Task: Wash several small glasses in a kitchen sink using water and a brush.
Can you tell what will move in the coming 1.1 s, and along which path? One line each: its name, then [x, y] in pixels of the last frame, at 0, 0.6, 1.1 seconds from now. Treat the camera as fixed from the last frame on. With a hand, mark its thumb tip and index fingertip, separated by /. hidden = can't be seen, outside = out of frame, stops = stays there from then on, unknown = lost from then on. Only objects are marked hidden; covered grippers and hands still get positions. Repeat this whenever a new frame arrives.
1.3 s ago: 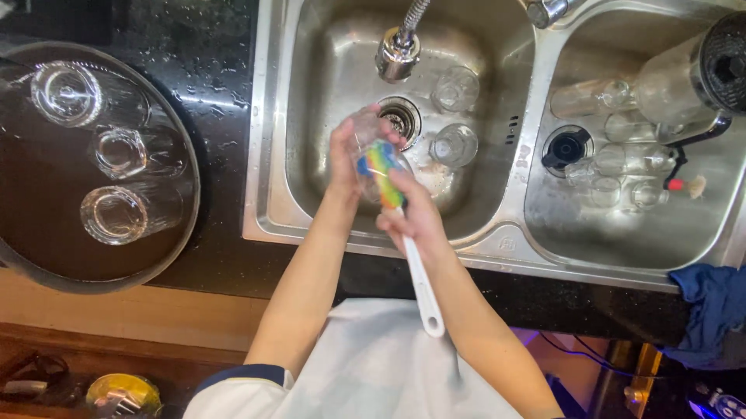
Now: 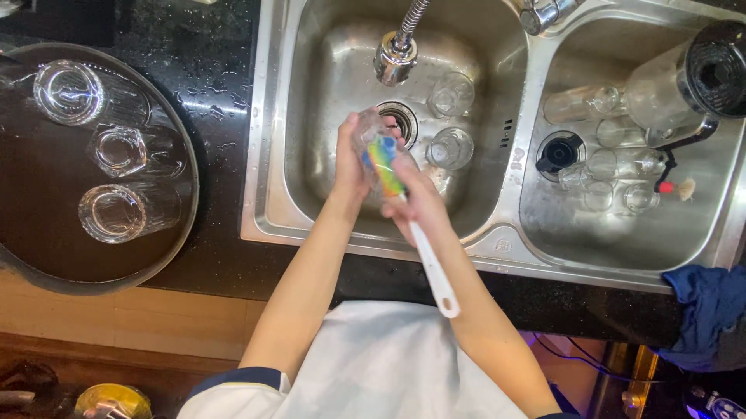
rainbow sponge brush with white handle: [414, 227] [387, 194] [407, 217]
left hand: [351, 114]/[377, 111] [351, 112]/[377, 119] [373, 118]/[380, 117]
right hand: [407, 161]/[395, 145] [381, 177]/[374, 173] [375, 183]/[383, 152]

